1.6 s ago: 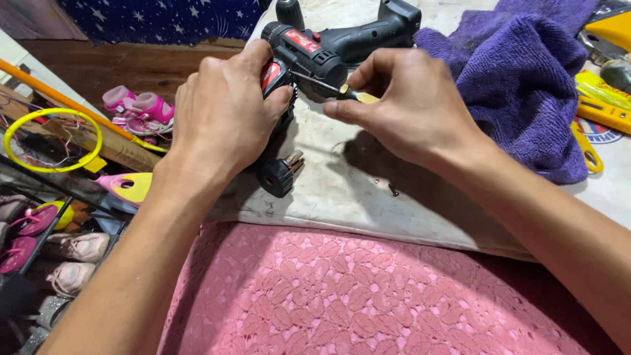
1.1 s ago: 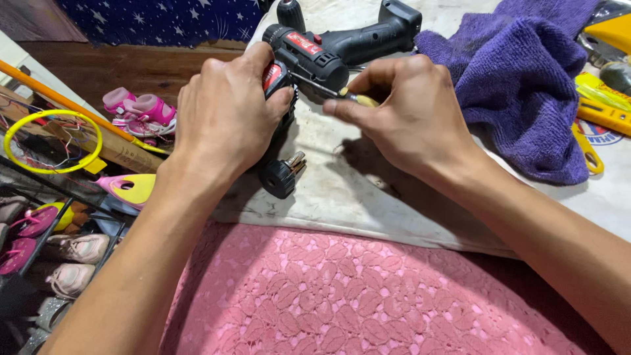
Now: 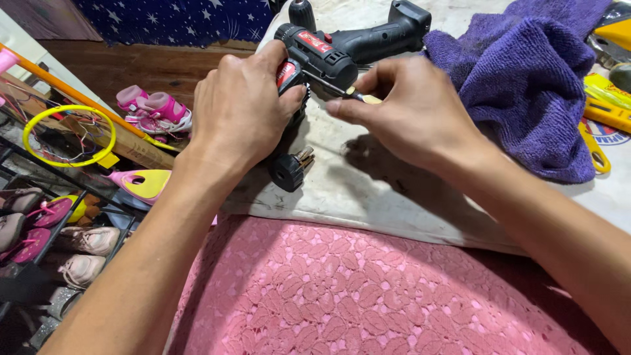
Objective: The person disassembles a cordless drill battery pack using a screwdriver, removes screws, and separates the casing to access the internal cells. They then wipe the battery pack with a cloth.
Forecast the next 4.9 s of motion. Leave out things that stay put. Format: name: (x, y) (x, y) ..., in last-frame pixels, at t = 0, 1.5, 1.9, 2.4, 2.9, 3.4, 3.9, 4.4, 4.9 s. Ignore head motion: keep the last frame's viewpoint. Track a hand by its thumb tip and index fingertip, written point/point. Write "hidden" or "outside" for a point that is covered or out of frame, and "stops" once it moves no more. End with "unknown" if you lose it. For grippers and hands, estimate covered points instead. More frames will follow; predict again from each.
black and red drill battery pack: (290, 99) (294, 97) (294, 99) (294, 102) (292, 101) (264, 96) (273, 91) (278, 97) (281, 92)
black and yellow screwdriver: (356, 96) (323, 85) (358, 112) (329, 96) (356, 119) (399, 114) (405, 119) (414, 131) (457, 145)
left hand: (304, 92)/(281, 66) (305, 91)/(280, 72) (304, 94)/(280, 74) (306, 96)/(284, 75) (304, 95)/(282, 74) (256, 46)/(267, 59) (255, 54)/(271, 57) (263, 60)/(278, 64) (269, 63)/(279, 64)
right hand: (337, 99)/(356, 108) (334, 86)/(319, 79) (354, 86)/(327, 83) (335, 106)/(328, 80) (347, 88)/(323, 98) (381, 128)/(387, 109) (393, 133)/(390, 108) (405, 135)/(398, 120) (400, 126)/(402, 118)

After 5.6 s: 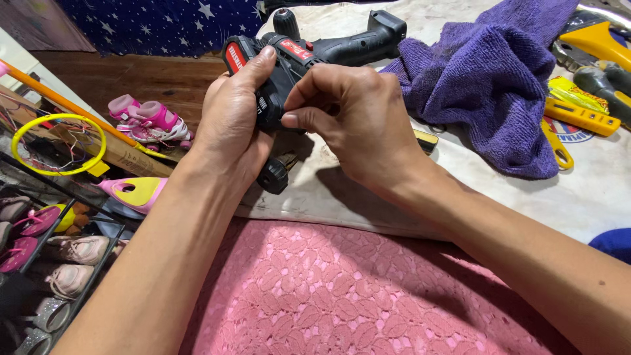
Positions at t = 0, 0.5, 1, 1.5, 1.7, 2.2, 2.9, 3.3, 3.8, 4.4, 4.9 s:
black and red drill battery pack: (260, 87) (267, 84) (266, 80) (267, 80) (267, 78) (235, 74) (247, 78) (248, 77) (251, 79) (255, 82) (259, 81)
black and yellow screwdriver: (422, 139) (422, 139) (422, 139) (422, 139) (422, 139) (374, 123) (319, 135) (317, 138) (312, 139) (324, 140) (320, 134)
small dark screw: (281, 117) (286, 105) hidden hidden hidden (229, 104) (244, 115) (243, 118) (247, 120) (255, 128) hidden
left hand: (265, 51)/(279, 55) (267, 41)/(285, 48) (261, 37)/(277, 49) (261, 38)/(279, 52) (264, 41)/(277, 57) (203, 27)/(232, 37) (227, 35)/(247, 41) (232, 36)/(251, 42) (239, 40)/(251, 33) (244, 47)/(251, 34) (250, 47)/(256, 34)
right hand: (288, 112)/(292, 103) (297, 94)/(297, 94) (283, 93)/(290, 91) (282, 96)/(302, 101) (294, 87)/(314, 101) (368, 132)/(385, 109) (308, 146)/(307, 118) (307, 150)/(308, 121) (316, 152)/(306, 125) (309, 150)/(318, 127) (313, 136)/(323, 139)

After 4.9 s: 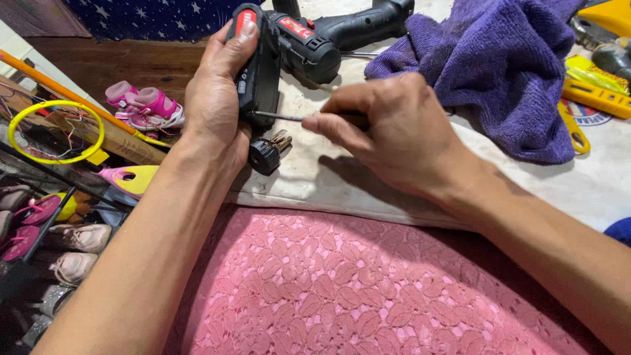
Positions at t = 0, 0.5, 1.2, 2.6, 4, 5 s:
black and yellow screwdriver: (320, 120) (331, 124) (323, 126) (313, 127) (302, 131) (290, 138)
right hand: (313, 124)/(324, 127) (315, 130)/(332, 127) (311, 137)/(324, 130) (296, 141)/(323, 120) (296, 140)/(309, 133) (288, 137)/(309, 151)

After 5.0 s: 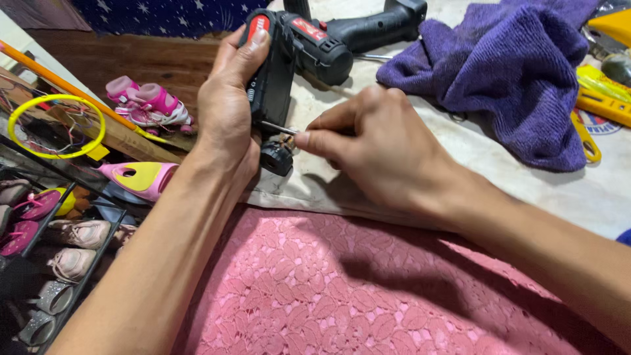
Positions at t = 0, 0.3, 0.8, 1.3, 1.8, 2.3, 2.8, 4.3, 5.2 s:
black and red drill battery pack: (269, 71) (270, 71) (272, 70) (274, 72) (251, 58) (255, 58) (259, 53) (261, 75) (261, 69)
black and yellow screwdriver: (311, 136) (325, 148) (331, 132) (323, 140) (405, 112) (426, 126) stops
black ribbed knob with metal prongs: (277, 157) (277, 157) (277, 157) (277, 157) (277, 157) (277, 157) (294, 153) (286, 156) (286, 156)
small dark screw: hidden hidden hidden hidden (405, 162) (405, 162) hidden (300, 112) (300, 90)
left hand: (260, 35)/(267, 22) (259, 37)/(264, 17) (245, 32)/(265, 21) (257, 35)/(272, 24) (208, 5)/(241, 5) (208, 10)/(248, 8) (205, 26)/(265, 11) (212, 35)/(262, 35) (212, 35)/(255, 24)
right hand: (301, 135)/(321, 150) (308, 126)/(308, 158) (306, 143)/(302, 124) (297, 140)/(292, 142) (381, 121)/(383, 97) (393, 147)/(418, 133) (382, 114)/(391, 113) (305, 109)/(300, 101) (306, 89)/(306, 82)

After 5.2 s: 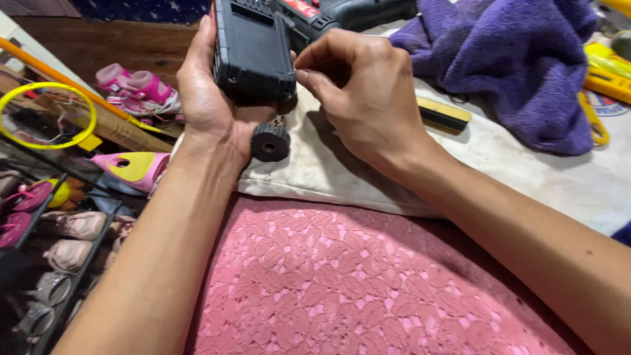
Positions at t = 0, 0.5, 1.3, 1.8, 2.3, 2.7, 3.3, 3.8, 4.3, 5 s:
black and red drill battery pack: (253, 49) (259, 50) (260, 51) (263, 48) (260, 44) (249, 32) (245, 36) (248, 36) (253, 43) (251, 46)
black and yellow screwdriver: (430, 111) (430, 111) (430, 111) (430, 111) (430, 111) (400, 88) (377, 98) (358, 105) (341, 107) (352, 109)
small dark screw: (295, 71) (296, 94) (296, 88) (297, 88) (298, 88) (289, 85) (286, 88) (284, 90) (284, 99) (284, 100)
left hand: (201, 12)/outside (208, 19)/(250, 6) (212, 18)/(252, 4) (216, 13)/(259, 4) (209, 13)/(248, 1) outside outside/(251, 3) outside/(256, 5) outside/(255, 4) (202, 3)/(250, 4)
right hand: (301, 70)/(302, 62) (307, 90)/(302, 78) (298, 90)/(300, 77) (295, 88)/(313, 92) (305, 78)/(324, 91) (380, 107)/(401, 79) (347, 114)/(353, 93) (333, 119)/(339, 96) (329, 114)/(339, 108) (323, 116)/(352, 101)

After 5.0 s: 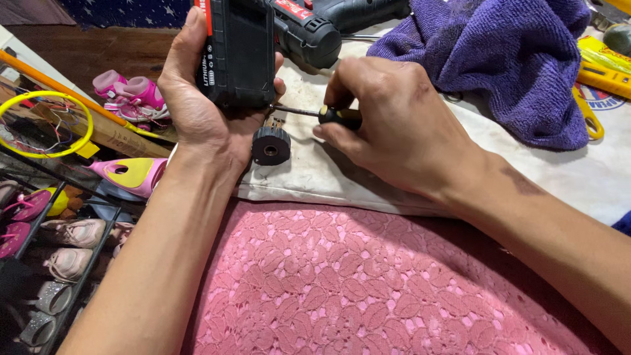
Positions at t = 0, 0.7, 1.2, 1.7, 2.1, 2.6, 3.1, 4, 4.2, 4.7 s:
left hand: (187, 13)/(236, 12) (193, 12)/(241, 19) (189, 18)/(242, 18) (188, 15)/(244, 17) (185, 14)/(245, 19) (186, 16)/(245, 19) (182, 20)/(238, 19) (186, 14)/(247, 20) (192, 12)/(251, 27) (190, 21)/(251, 28)
right hand: (313, 121)/(342, 105) (322, 126)/(345, 105) (321, 122)/(344, 107) (322, 120)/(352, 116) (316, 125)/(345, 117) (314, 117)/(341, 109) (321, 119)/(344, 104) (317, 119)/(335, 107) (315, 125)/(340, 120) (316, 124)/(340, 103)

